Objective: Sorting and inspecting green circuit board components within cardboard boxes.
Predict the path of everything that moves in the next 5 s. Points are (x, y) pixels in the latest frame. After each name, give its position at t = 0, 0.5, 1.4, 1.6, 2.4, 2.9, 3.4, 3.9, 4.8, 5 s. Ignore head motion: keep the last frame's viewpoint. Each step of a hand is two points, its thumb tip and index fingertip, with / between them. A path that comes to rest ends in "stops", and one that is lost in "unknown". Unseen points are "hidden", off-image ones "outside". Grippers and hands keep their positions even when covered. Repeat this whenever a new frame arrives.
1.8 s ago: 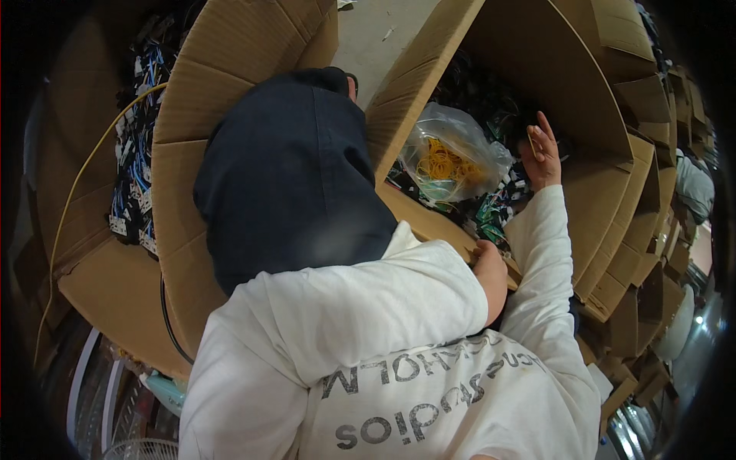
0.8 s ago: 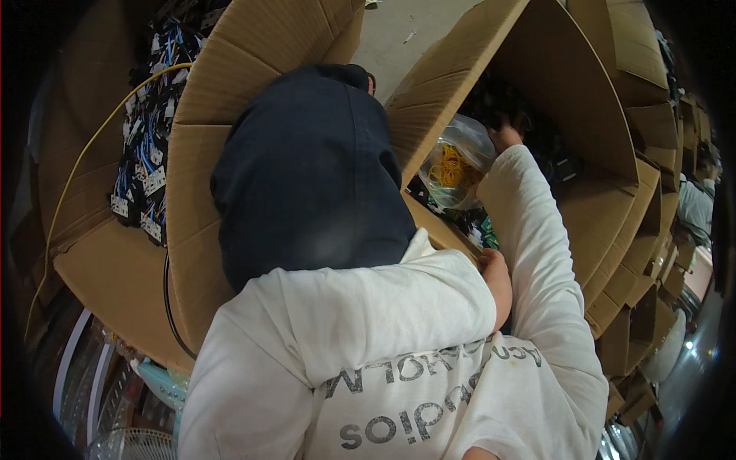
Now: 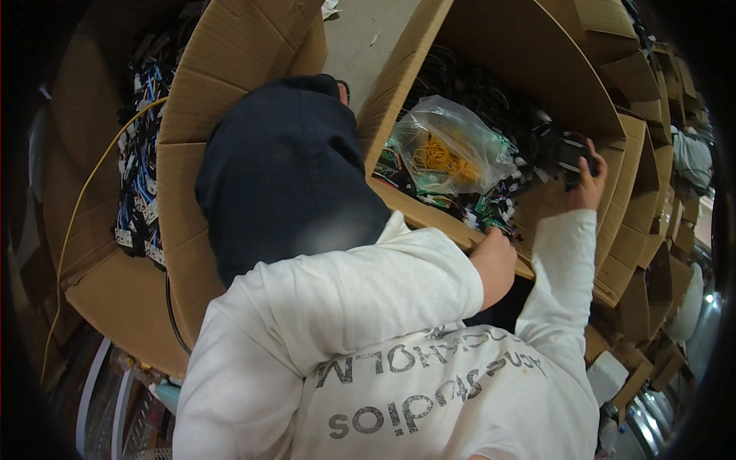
pair of display modules with green circuit boards: (567, 154) (567, 209) (567, 225) (567, 225) (548, 241) (551, 256) (567, 216) (570, 230) (578, 244) (551, 244)
yellow rubber band: hidden hidden hidden hidden (591, 255) (593, 278) (590, 247) (581, 251) (615, 260) (580, 257)
left hand: (487, 282)/(495, 267) (530, 251)/(559, 229) (533, 236)/(569, 212) (539, 229)/(571, 213) (535, 242)/(527, 202) (533, 252)/(527, 222) (556, 227)/(537, 217) (560, 242)/(540, 224) (582, 241)/(567, 252) (542, 252)/(516, 241)
right hand: (585, 159)/(594, 154) (576, 222)/(585, 210) (584, 249)/(584, 206) (575, 255)/(590, 205) (577, 259)/(564, 218) (575, 277)/(571, 222) (612, 234)/(604, 193) (605, 235)/(604, 193) (614, 279)/(617, 208) (553, 262)/(584, 208)

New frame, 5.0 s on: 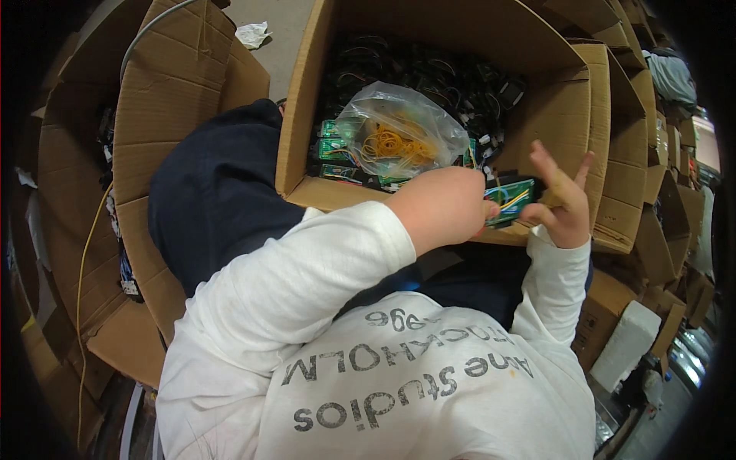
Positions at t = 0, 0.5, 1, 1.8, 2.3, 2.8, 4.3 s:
pair of display modules with green circuit boards: (509, 201) (492, 211) (624, 163) hidden hidden hidden hidden
yellow rubber band: (552, 207) (488, 207) hidden hidden hidden hidden hidden
left hand: (499, 213)/(469, 209) (480, 222)/(453, 212) (485, 232)/(498, 212) (451, 260)/(454, 245) (447, 261)/(453, 243) (444, 258)/(448, 247) (517, 209)/(519, 168)
right hand: (520, 220)/(542, 149) (499, 227)/(501, 204) (621, 165)/(613, 155) (379, 175)/(368, 168) (477, 77)/(475, 67) (462, 172)/(489, 155) (545, 159)/(511, 157)

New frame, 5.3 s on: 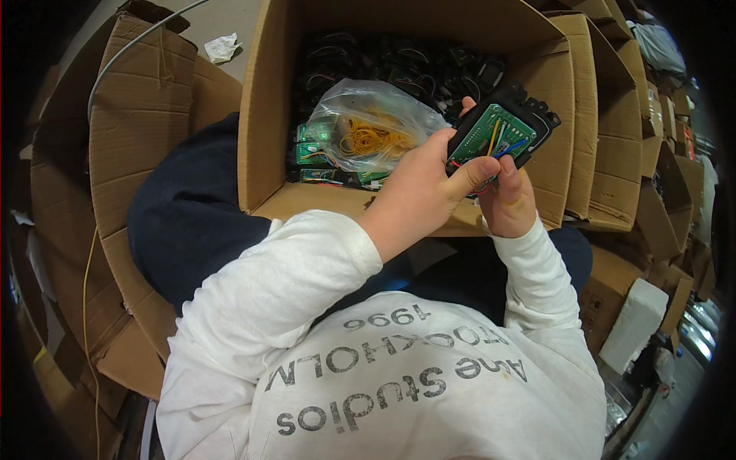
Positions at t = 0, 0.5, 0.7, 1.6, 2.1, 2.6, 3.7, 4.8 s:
pair of display modules with green circuit boards: (498, 137) (494, 149) (476, 169) (472, 187) (476, 153) hidden hidden hidden
yellow rubber band: hidden (526, 180) (509, 187) (465, 180) hidden hidden hidden hidden
left hand: (497, 166)/(474, 151) (491, 189)/(455, 162) (460, 196)/(427, 167) (484, 216)/(433, 207) (458, 183)/(438, 157) (444, 252)/(450, 241) (449, 245)/(452, 234) (452, 258)/(462, 236)
right hand: (508, 155)/(473, 124) (550, 133)/(515, 97) (538, 176)/(517, 97) (491, 210)/(490, 142) (488, 162)/(498, 134) (570, 107)/(560, 100) (390, 148)/(390, 141) (503, 151)/(508, 137)

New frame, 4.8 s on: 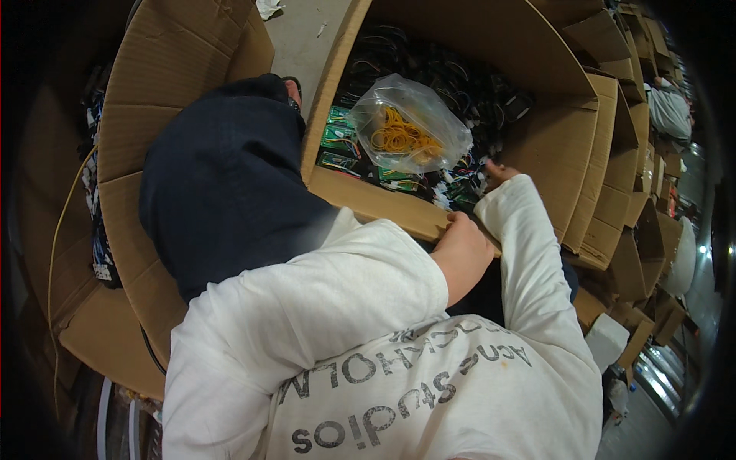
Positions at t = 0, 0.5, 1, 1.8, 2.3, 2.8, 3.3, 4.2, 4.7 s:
pair of display modules with green circuit boards: hidden hidden hidden (503, 140) (507, 177) (552, 183) (558, 195) (529, 182) (530, 169)
left hand: (470, 265)/(478, 247) (450, 257)/(462, 235) (439, 253)/(448, 228) (498, 157)/(481, 146) (502, 191)/(486, 175) (522, 199)/(513, 183) (526, 206)/(518, 194) (514, 193)/(518, 133) (527, 187)/(501, 183)
right hand: (492, 174)/(497, 162) (449, 180)/(458, 169) (452, 181)/(450, 171) (493, 176)/(497, 147) (521, 194)/(521, 163) (571, 195)/(579, 160) (605, 215)/(609, 181) (532, 189)/(518, 162) (552, 172)/(528, 140)

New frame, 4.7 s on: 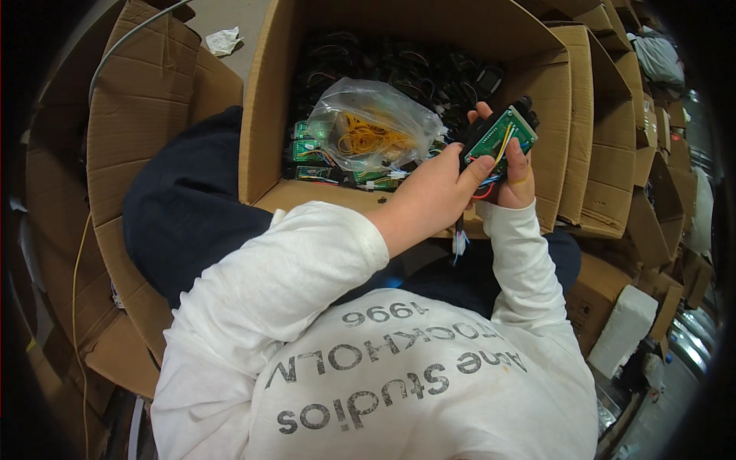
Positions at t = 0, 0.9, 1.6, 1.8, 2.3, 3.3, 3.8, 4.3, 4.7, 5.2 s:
pair of display modules with green circuit boards: (499, 140) (519, 218) (510, 160) (487, 140) (477, 135) (481, 136) (476, 132) (460, 127) (470, 122) (476, 128)
yellow rubber band: (519, 179) (538, 180) (503, 147) (473, 132) (478, 128) (491, 128) (490, 126) (476, 124) (487, 116) (488, 120)
left hand: (493, 162)/(472, 163) (488, 236)/(477, 203) (499, 168)/(484, 152) (469, 149)/(460, 130) (450, 143)/(460, 119) (441, 134)/(460, 109) (444, 126)/(455, 100) (485, 184)/(471, 191) (481, 185)/(476, 199) (466, 190)/(462, 208)
right hand: (522, 139)/(495, 108) (555, 139)/(522, 151) (562, 123)/(500, 110) (521, 106)/(467, 115) (502, 107)/(460, 118) (517, 114)/(460, 113) (513, 110)/(467, 107) (488, 107)/(464, 107) (508, 107)/(471, 103) (521, 112)/(482, 102)

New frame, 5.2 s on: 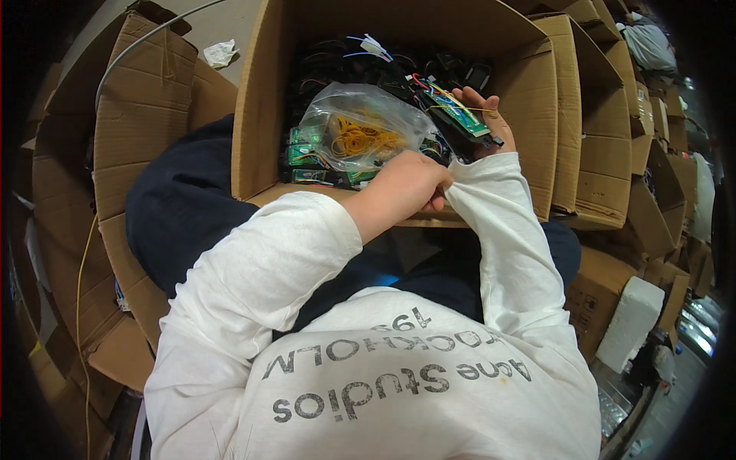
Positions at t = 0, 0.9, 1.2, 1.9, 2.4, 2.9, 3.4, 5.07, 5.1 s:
pair of display modules with green circuit boards: (458, 118) (469, 120) (455, 125) (483, 132) (477, 150) (486, 119) (471, 109) (449, 153) (448, 152)
yellow rubber band: (469, 109) (483, 106) (468, 111) (487, 117) (483, 123) (500, 132) (520, 144) (458, 147) (457, 145)
left hand: (451, 178)/(448, 196) (463, 188)/(454, 194) (471, 173)/(460, 178) (441, 148)/(470, 84) (443, 159)/(445, 127) (475, 125)/(472, 138) (456, 114)/(456, 134) (428, 137)/(412, 129) (429, 143)/(411, 138)
right hand: (499, 98)/(464, 93) (499, 101)/(464, 98) (481, 106)/(460, 94) (519, 110)/(484, 92) (514, 107)/(461, 100) (536, 107)/(497, 89) (533, 151)/(542, 67) (447, 159)/(461, 144) (445, 158)/(461, 145)

